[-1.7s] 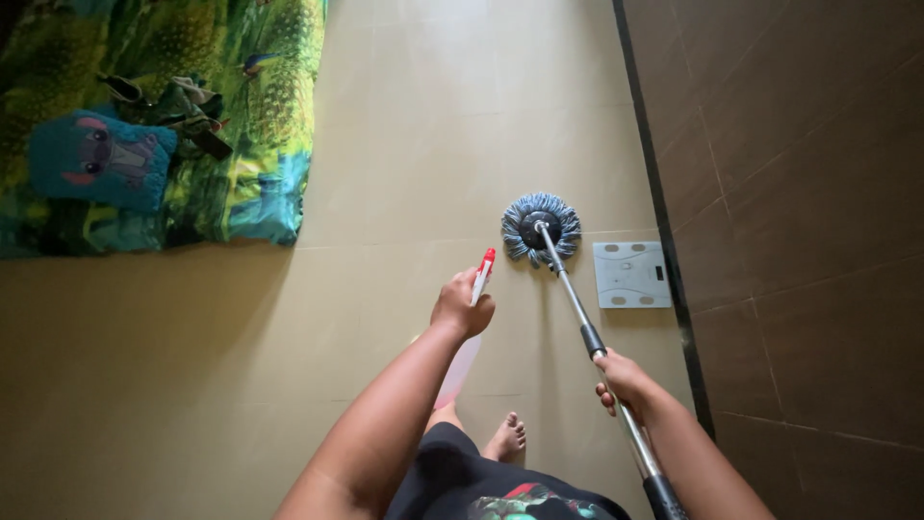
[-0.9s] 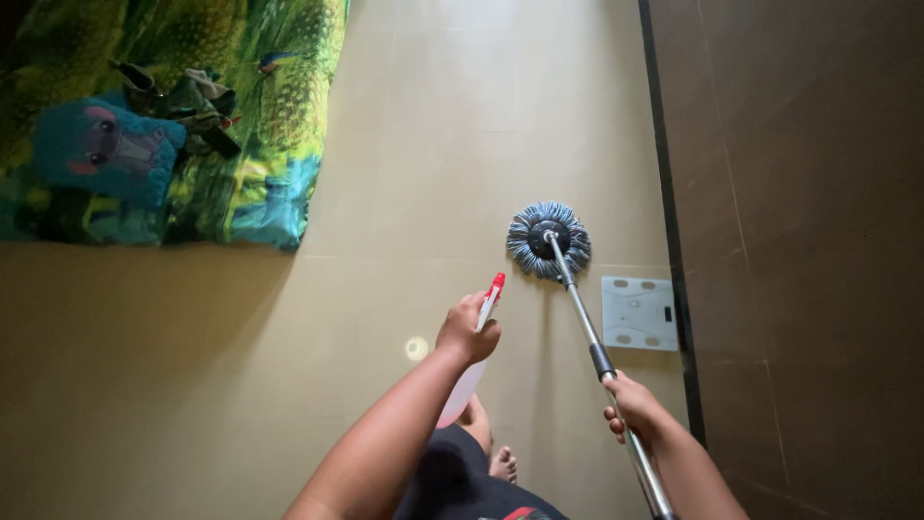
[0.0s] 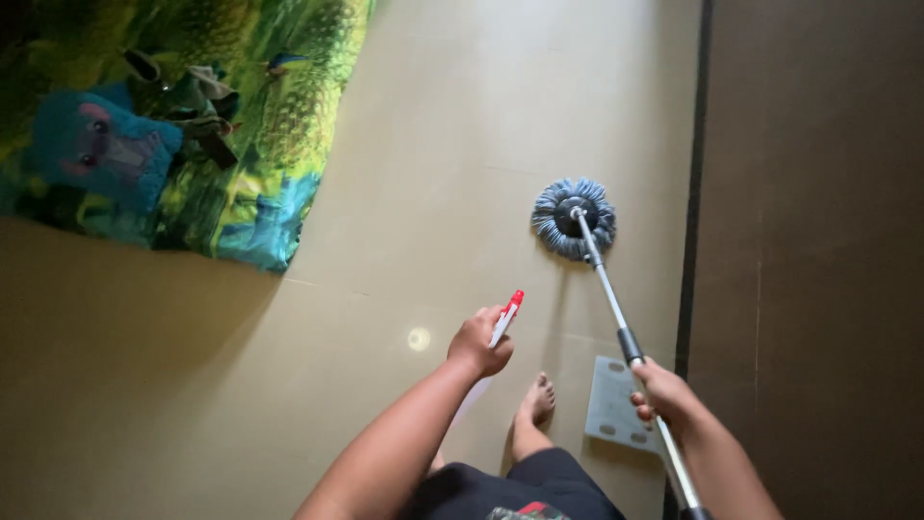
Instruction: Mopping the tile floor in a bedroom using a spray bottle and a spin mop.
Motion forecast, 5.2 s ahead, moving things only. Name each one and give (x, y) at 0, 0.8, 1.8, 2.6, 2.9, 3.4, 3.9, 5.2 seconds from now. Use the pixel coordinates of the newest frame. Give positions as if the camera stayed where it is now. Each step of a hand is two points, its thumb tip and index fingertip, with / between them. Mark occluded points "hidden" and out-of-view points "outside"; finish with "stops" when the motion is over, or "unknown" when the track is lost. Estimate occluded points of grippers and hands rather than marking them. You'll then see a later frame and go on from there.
spin mop with blue-grey head: (628, 342) (614, 290) (520, 352) (513, 224) (519, 242) (465, 326) (449, 378) (460, 268)
pink spray bottle with red nozzle: (488, 358) (448, 383) (364, 390) (374, 373) (368, 381) (335, 405) (309, 444) (307, 431)
left hand: (502, 338)/(504, 318) (458, 357)/(461, 336) (373, 358)/(378, 338) (374, 346)/(376, 323) (374, 347)/(374, 329) (340, 373)/(345, 348) (312, 410)/(320, 386) (310, 411)/(318, 377)
right hand: (637, 364)/(633, 358) (618, 310)/(615, 313) (576, 444)/(577, 429) (521, 229)/(518, 242) (523, 252)/(525, 267) (498, 379)/(494, 381) (487, 427)/(487, 420) (488, 339)/(499, 327)

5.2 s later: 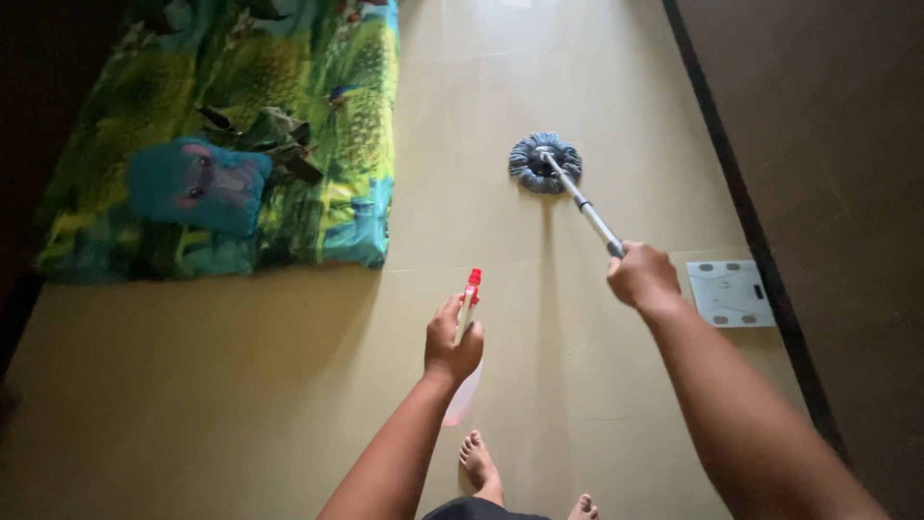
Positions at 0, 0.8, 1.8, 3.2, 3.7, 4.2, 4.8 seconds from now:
spin mop with blue-grey head: (583, 204) (572, 277) (537, 255) (545, 259) (588, 293) (591, 234) (603, 300)
pink spray bottle with red nozzle: (465, 347) (462, 341) (442, 291) (438, 359) (433, 347) stops
left hand: (470, 325)/(471, 298) (468, 317)/(471, 294) (444, 264)/(450, 236) (434, 331)/(436, 295) (430, 328)/(433, 295) (444, 296)/(447, 289) (445, 297)/(446, 290)
right hand: (615, 261)/(620, 255) (650, 397)/(658, 373) (601, 300)/(610, 297) (596, 306)/(598, 304) (680, 354)/(685, 341) (642, 286)/(643, 281) (692, 372)/(697, 364)

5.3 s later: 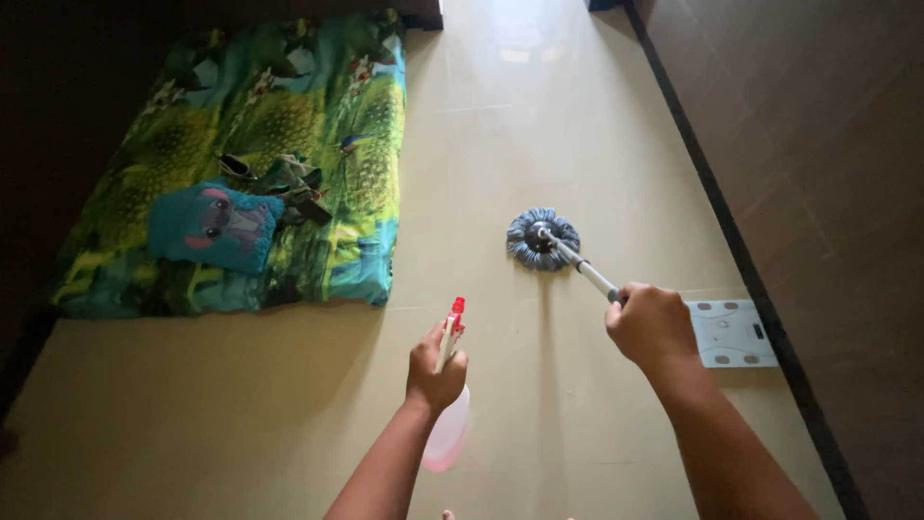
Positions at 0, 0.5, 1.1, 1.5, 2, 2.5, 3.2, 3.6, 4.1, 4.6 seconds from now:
spin mop with blue-grey head: (579, 263) (543, 236) (539, 222) (551, 307) (531, 286) (524, 265) (536, 299) (526, 277) (542, 336) (522, 266)
pink spray bottle with red nozzle: (449, 384) (448, 373) (445, 377) (442, 379) (440, 378) (433, 386) (434, 420) (432, 418) (434, 431) (432, 432)
left hand: (452, 353)/(457, 327) (451, 350)/(455, 323) (450, 353)/(455, 329) (444, 350)/(447, 322) (441, 349)/(443, 320) (434, 357)/(436, 326) (436, 387)/(436, 357) (430, 384)/(431, 355) (436, 390)/(437, 366) (435, 394)/(434, 372)
right hand: (616, 304)/(618, 304) (587, 260)/(590, 259) (578, 258)/(580, 252) (644, 364)/(647, 357) (602, 297)/(612, 297) (568, 297)/(565, 289) (620, 357)/(617, 340) (575, 320)/(571, 310) (646, 409)/(641, 394) (572, 292)/(569, 281)

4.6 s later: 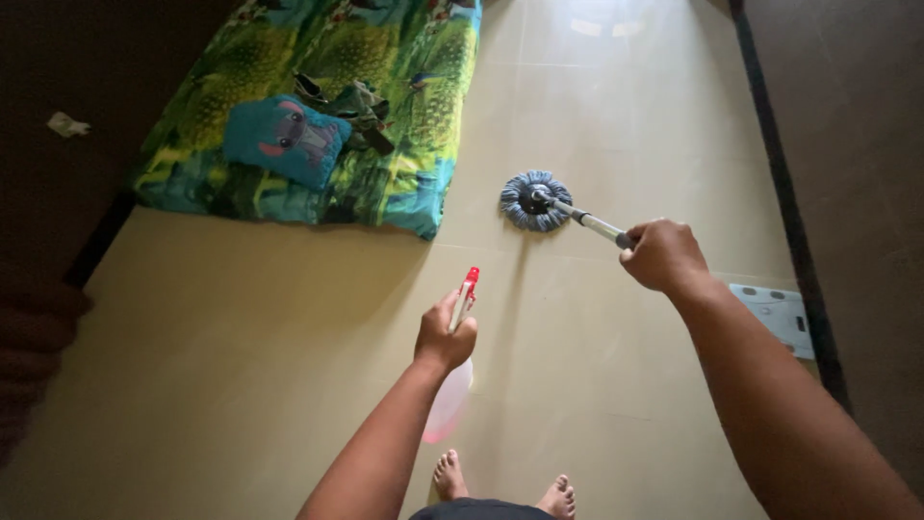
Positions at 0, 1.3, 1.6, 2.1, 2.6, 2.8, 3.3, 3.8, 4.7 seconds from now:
spin mop with blue-grey head: (579, 215) (574, 283) (575, 281) (552, 244) (600, 305) (568, 272) (559, 273) (564, 295) (569, 279)
pink spray bottle with red nozzle: (455, 355) (450, 363) (448, 364) (450, 368) (444, 387) (445, 386) (444, 396) (448, 393) (479, 377)
left hand: (465, 321)/(467, 302) (457, 332)/(460, 305) (457, 336)/(462, 309) (457, 337)/(461, 310) (453, 350)/(455, 327) (454, 349)/(457, 327) (451, 357)/(453, 336) (457, 359)/(457, 334) (490, 347)/(496, 323)
right hand: (626, 252)/(625, 241) (651, 370)/(647, 355) (659, 381)/(659, 354) (610, 323)/(607, 309) (745, 426)/(740, 387) (660, 360)/(659, 336) (639, 360)/(631, 341) (651, 424)/(649, 387) (628, 387)/(623, 380)

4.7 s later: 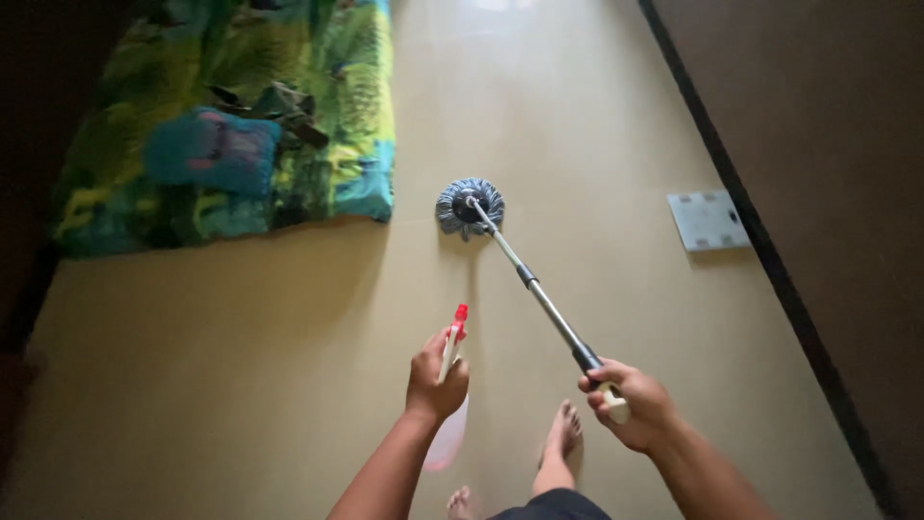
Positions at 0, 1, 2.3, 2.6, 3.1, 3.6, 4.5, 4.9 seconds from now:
spin mop with blue-grey head: (525, 274) (565, 292) (610, 201) (614, 259) (619, 330) (597, 265) (689, 152) (740, 139)
pink spray bottle with red nozzle: (449, 387) (473, 349) (481, 287) (491, 320) (496, 370) (503, 321) (563, 223) (619, 176)
left hand: (456, 356)/(459, 330) (483, 328)/(495, 302) (492, 270)/(505, 247) (503, 300)/(517, 276) (516, 339)/(526, 319) (519, 295)/(533, 273) (574, 207)/(586, 186) (630, 160)/(639, 141)
right hand: (594, 372)/(590, 365) (584, 403)/(605, 379) (638, 275)/(638, 271) (662, 367)/(667, 349) (660, 477)/(671, 463) (578, 367)/(601, 347) (660, 207)/(658, 211) (719, 199)/(711, 207)

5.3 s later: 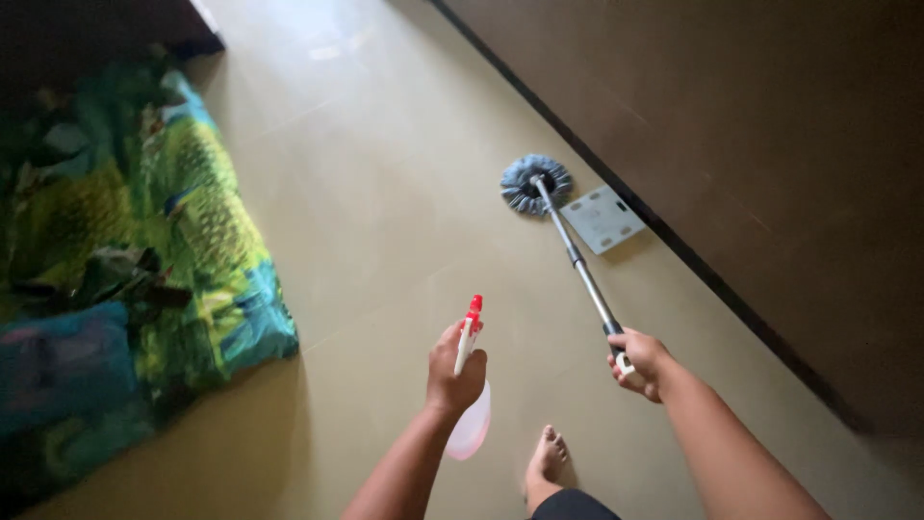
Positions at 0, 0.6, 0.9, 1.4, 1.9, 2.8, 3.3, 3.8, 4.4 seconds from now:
spin mop with blue-grey head: (575, 256) (547, 286) (568, 309) (564, 311) (576, 286) (687, 348) (650, 400) (617, 449) outside
pink spray bottle with red nozzle: (469, 378) (473, 362) (472, 368) (464, 387) (455, 391) (425, 474) (432, 509) outside outside
left hand: (473, 358)/(477, 329) (485, 338)/(496, 311) (482, 349)/(494, 322) (476, 358)/(490, 331) (467, 366)/(476, 340) (426, 442)/(424, 414) (431, 484)/(427, 452) outside outside
right hand: (613, 337)/(608, 337) (612, 393)/(608, 402) (633, 432)/(625, 433) (586, 397)/(584, 408) (592, 345)/(580, 357) (741, 448)/(749, 433) (664, 463)/(673, 425) (650, 500)/(651, 467) outside

